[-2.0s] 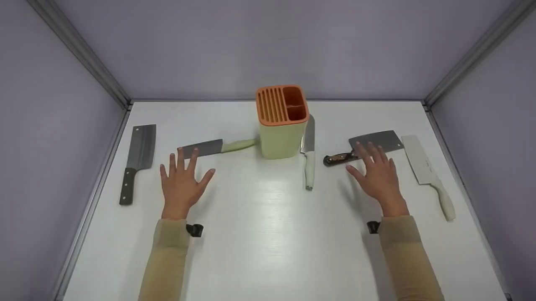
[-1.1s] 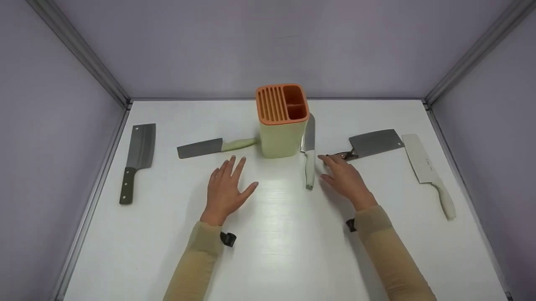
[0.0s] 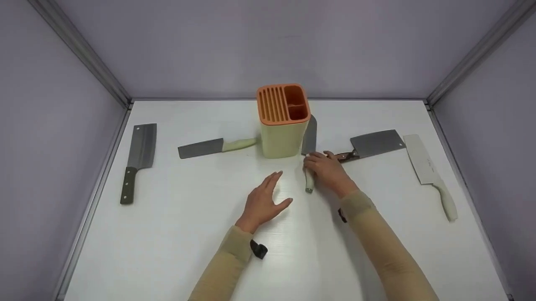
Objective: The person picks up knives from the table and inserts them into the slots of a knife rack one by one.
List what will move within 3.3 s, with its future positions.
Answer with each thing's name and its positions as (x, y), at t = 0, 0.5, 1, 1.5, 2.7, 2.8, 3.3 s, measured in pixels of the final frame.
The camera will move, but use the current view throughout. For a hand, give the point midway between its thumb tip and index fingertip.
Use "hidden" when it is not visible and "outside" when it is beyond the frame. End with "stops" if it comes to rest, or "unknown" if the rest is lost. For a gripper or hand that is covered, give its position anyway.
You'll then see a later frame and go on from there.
white-handled santoku knife: (309, 151) (310, 155) (309, 155) (313, 153) (316, 149) (316, 147) (318, 128)
left hand: (287, 184) (288, 186) (287, 181) (286, 174) (272, 161) (271, 159) (264, 144)
right hand: (309, 166) (305, 171) (301, 170) (302, 161) (317, 124) (316, 122) (320, 100)

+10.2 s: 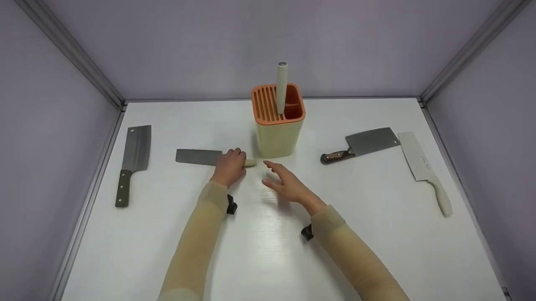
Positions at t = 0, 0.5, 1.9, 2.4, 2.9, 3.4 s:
green-handled rectangular knife: (216, 158) (220, 164) (250, 147) (245, 146) (244, 125) (243, 101)
left hand: (245, 162) (252, 163) (260, 145) (253, 131) (251, 101) (247, 68)
right hand: (264, 169) (267, 169) (285, 150) (293, 139) (295, 132) (295, 120)

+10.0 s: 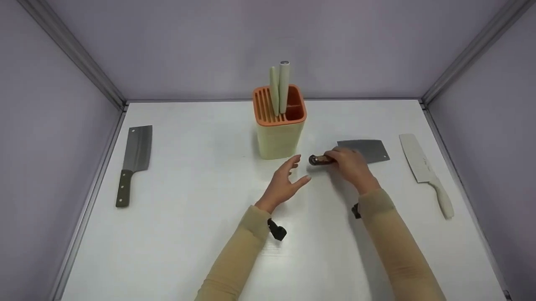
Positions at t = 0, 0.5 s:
cleaver with glossy brown handle: (353, 150) (340, 149)

